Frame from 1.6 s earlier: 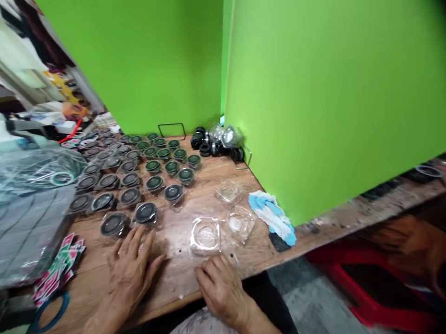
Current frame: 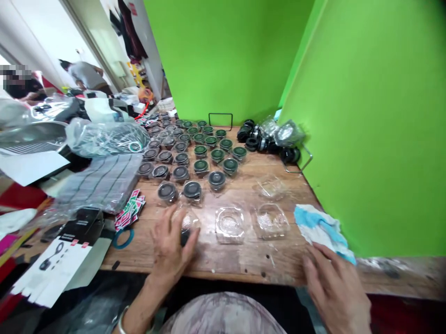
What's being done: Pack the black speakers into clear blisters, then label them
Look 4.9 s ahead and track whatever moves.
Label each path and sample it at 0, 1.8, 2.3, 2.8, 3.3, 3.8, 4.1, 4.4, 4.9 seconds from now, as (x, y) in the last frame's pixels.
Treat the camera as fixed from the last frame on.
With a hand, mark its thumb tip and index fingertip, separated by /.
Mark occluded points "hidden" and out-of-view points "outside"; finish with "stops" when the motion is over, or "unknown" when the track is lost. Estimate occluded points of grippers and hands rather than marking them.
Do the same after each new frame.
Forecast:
stack of clear blisters: (287, 134) (282, 131) (286, 137) (287, 132) (236, 262) (233, 254) (232, 258) (232, 247) (237, 254)
clear plastic blister: (187, 225) (212, 207) stops
right hand: (302, 259)/(304, 244) (282, 130)/(285, 124) (277, 145)/(283, 141) (290, 129)/(292, 131) (265, 273)/(263, 281) (238, 269)/(237, 256) (236, 258)/(233, 252) (237, 279)/(232, 287) (235, 255)/(231, 251)

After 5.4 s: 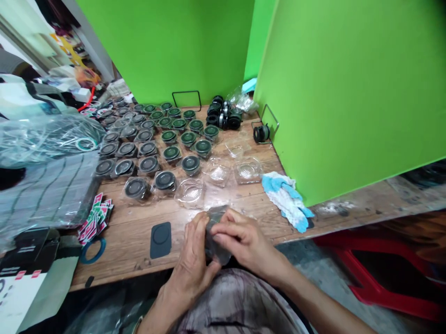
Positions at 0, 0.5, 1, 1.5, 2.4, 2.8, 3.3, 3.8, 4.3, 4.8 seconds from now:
stack of clear blisters: (217, 234) (184, 240) (204, 254) (192, 272) (135, 331) outside outside outside (130, 333) outside
clear plastic blister: hidden (231, 209) (215, 198) stops
left hand: (215, 255)/(210, 220) (178, 246)/(169, 226) (214, 276)/(201, 242) (188, 293)/(182, 263) outside/(140, 310) outside/(100, 312) outside/(103, 316) outside/(119, 320) outside/(127, 310) outside/(121, 316)
right hand: (216, 238)/(210, 241) (239, 232)/(239, 246) (201, 266)/(200, 270) (210, 271)/(211, 284) outside outside (125, 326)/outside outside outside (136, 330)/outside

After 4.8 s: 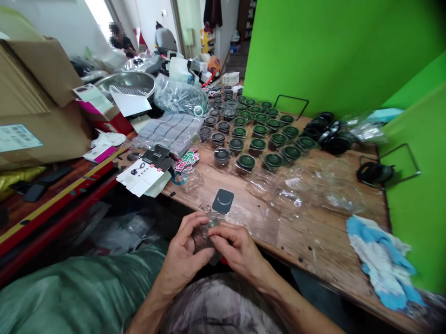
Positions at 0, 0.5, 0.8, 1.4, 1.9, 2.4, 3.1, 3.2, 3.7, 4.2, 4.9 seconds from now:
stack of clear blisters: (207, 237) (209, 235) (198, 230) (209, 214) (219, 225) (220, 232) (215, 229) (214, 230) (210, 234) stops
left hand: (213, 248)/(209, 222) (214, 247)/(211, 224) (196, 230)/(189, 215) (213, 240)/(198, 207) (222, 238)/(216, 209) (221, 250)/(222, 212) (218, 244)/(214, 218) (219, 245)/(216, 219) (207, 234)/(206, 213) (218, 245)/(215, 219) (215, 241)/(213, 219)
right hand: (213, 236)/(205, 244) (213, 240)/(208, 246) (229, 223)/(222, 229) (217, 238)/(199, 236) (220, 233)/(214, 228) (221, 232)/(214, 233) (211, 235)/(208, 235) (212, 236)/(210, 238) (221, 229)/(217, 242) (212, 235)/(208, 239) (215, 232)/(207, 235)

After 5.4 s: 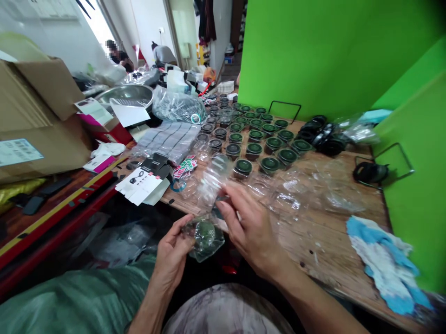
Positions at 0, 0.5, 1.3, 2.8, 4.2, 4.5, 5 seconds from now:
stack of clear blisters: (205, 237) (211, 243) (206, 240) (208, 243) (212, 241) (210, 246) hidden
left hand: (196, 236)/(191, 217) (213, 254)/(208, 227) (210, 253)/(203, 223) (206, 250)/(202, 221) (206, 253)/(206, 229) (197, 244)/(193, 226) (226, 238)/(251, 235)
right hand: (224, 210)/(215, 205) (209, 243)/(205, 246) (204, 242)/(199, 245) (204, 239)/(199, 243) (214, 250)/(212, 263) (229, 200)/(225, 190) (290, 229)/(285, 215)

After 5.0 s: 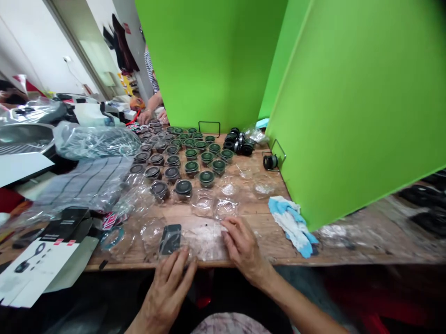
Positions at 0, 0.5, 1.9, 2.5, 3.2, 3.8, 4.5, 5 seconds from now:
blue and white cloth: (293, 225) (293, 225) (293, 225) (271, 220) (211, 278) (292, 214) stops
round black speaker: (270, 161) (270, 161) (224, 236) (200, 271) (196, 270) (183, 273) (217, 235) (196, 225)
left hand: (176, 275)/(196, 259) (181, 244)/(183, 228) (202, 256)/(197, 235) (214, 287)/(199, 253) (191, 256)/(199, 259) (183, 267)/(184, 249) (223, 242)/(217, 226) (202, 238)/(196, 230)
right hand: (227, 234)/(219, 222) (215, 223)/(214, 221) (233, 246)/(223, 229) (277, 228)/(276, 227) (215, 303)/(205, 293) (225, 228)/(228, 234) (241, 235)/(240, 244) (264, 194)/(262, 192)

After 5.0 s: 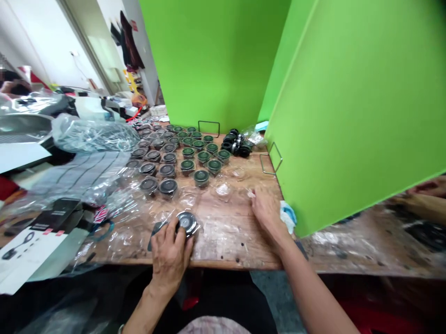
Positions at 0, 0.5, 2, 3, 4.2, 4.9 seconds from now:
blue and white cloth: (288, 217) (288, 217) (288, 217) (162, 279) (265, 199) (265, 199)
round black speaker: hidden hidden (216, 200) hidden (192, 248) (188, 195)
clear plastic blister: (255, 195) (210, 219) hidden hidden hidden hidden
left hand: (190, 236)/(186, 228) (180, 247)/(179, 230) (173, 247)/(176, 250) (178, 248)/(195, 252) (193, 269)/(177, 234) (176, 265)/(176, 253)
right hand: (256, 197)/(255, 195) (232, 224)/(214, 214) (221, 206)/(223, 188) (188, 305)/(175, 296) (199, 269)/(203, 235) (190, 199)/(191, 195)

